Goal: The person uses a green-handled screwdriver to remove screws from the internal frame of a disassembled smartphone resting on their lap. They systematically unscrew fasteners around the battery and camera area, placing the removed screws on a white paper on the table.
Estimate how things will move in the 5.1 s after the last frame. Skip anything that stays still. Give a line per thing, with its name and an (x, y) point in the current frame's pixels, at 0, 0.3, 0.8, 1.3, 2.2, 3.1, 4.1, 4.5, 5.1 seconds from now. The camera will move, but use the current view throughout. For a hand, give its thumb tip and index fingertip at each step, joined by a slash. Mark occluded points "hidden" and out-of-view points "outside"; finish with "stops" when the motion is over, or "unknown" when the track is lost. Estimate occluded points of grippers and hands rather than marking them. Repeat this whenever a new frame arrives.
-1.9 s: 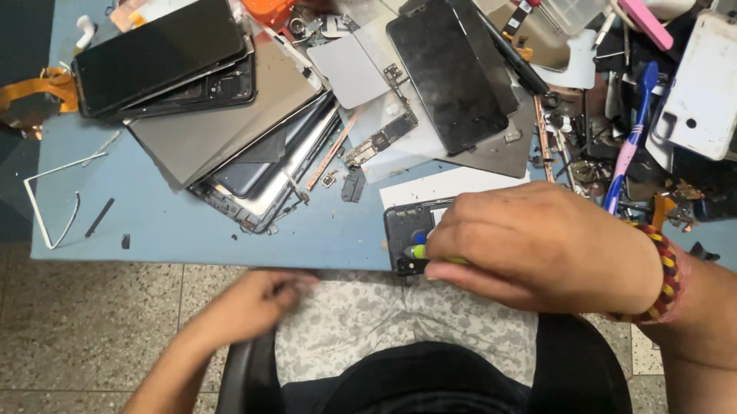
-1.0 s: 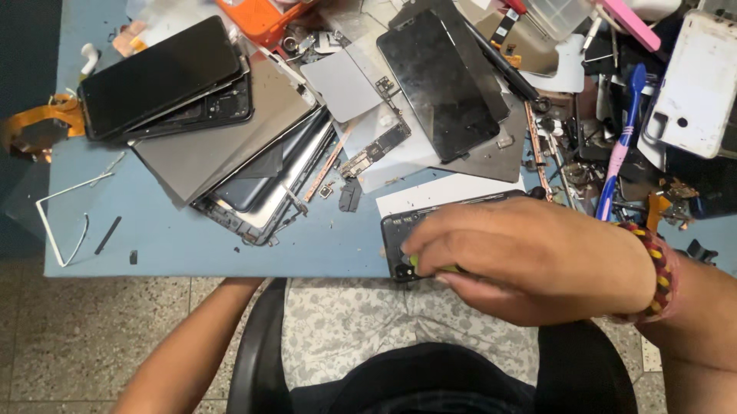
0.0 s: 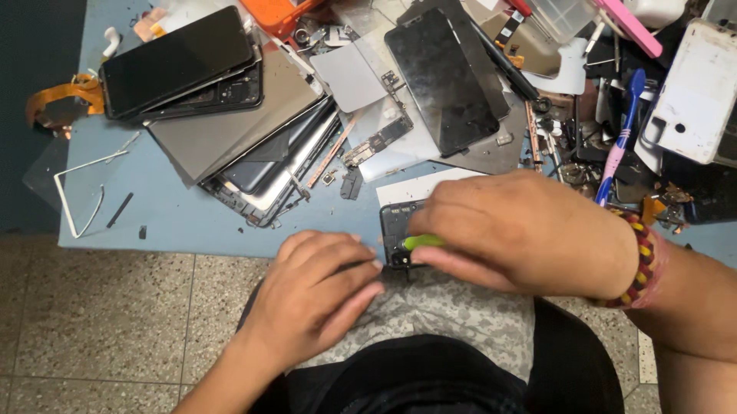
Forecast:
green-handled screwdriver: (426, 241) (419, 243) (417, 246) (425, 256) (489, 219) (484, 177) (492, 207) stops
left hand: (376, 292)/(371, 268) (391, 268)/(382, 234) (391, 267)/(383, 248) (392, 265)/(383, 249) (394, 263)/(383, 248) (390, 260)/(383, 245) (398, 219)/(395, 203) (397, 221)/(396, 206) (396, 222)/(397, 209)
right hand: (426, 265)/(420, 231) (429, 271)/(418, 236) (427, 272)/(417, 241) (434, 274)/(424, 249) (480, 228)/(501, 207) (486, 182)/(507, 174) (504, 208)/(522, 197) (506, 210)/(524, 198) (502, 213)/(519, 203)

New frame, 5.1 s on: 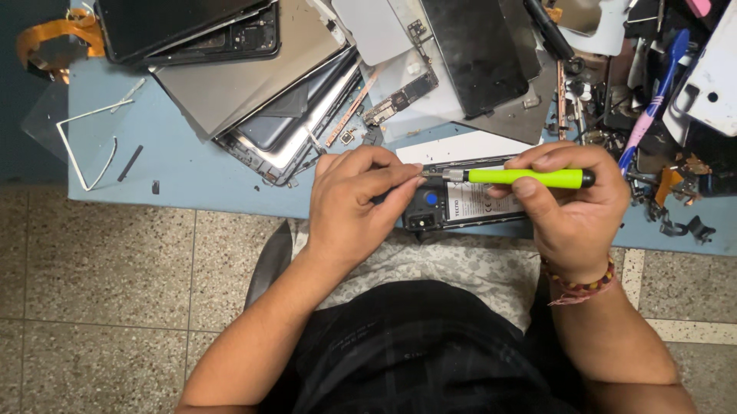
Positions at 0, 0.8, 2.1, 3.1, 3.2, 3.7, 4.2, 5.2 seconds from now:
green-handled screwdriver: (511, 177) (515, 173) (506, 175) (503, 177) (503, 177) (532, 171) (524, 202) (492, 237)
left hand: (415, 185)/(417, 172) (410, 170)/(409, 156) (415, 184)/(416, 170) (417, 188)/(416, 176) (417, 188)/(416, 176) (415, 196)/(413, 158) (417, 195)/(413, 166) (418, 189)/(415, 173)
right hand: (524, 180)/(541, 171) (530, 176)/(547, 168) (519, 177)/(536, 168) (511, 180)/(529, 168) (512, 180)/(530, 168) (546, 174)/(588, 146) (534, 203)/(568, 158) (495, 252)/(498, 219)

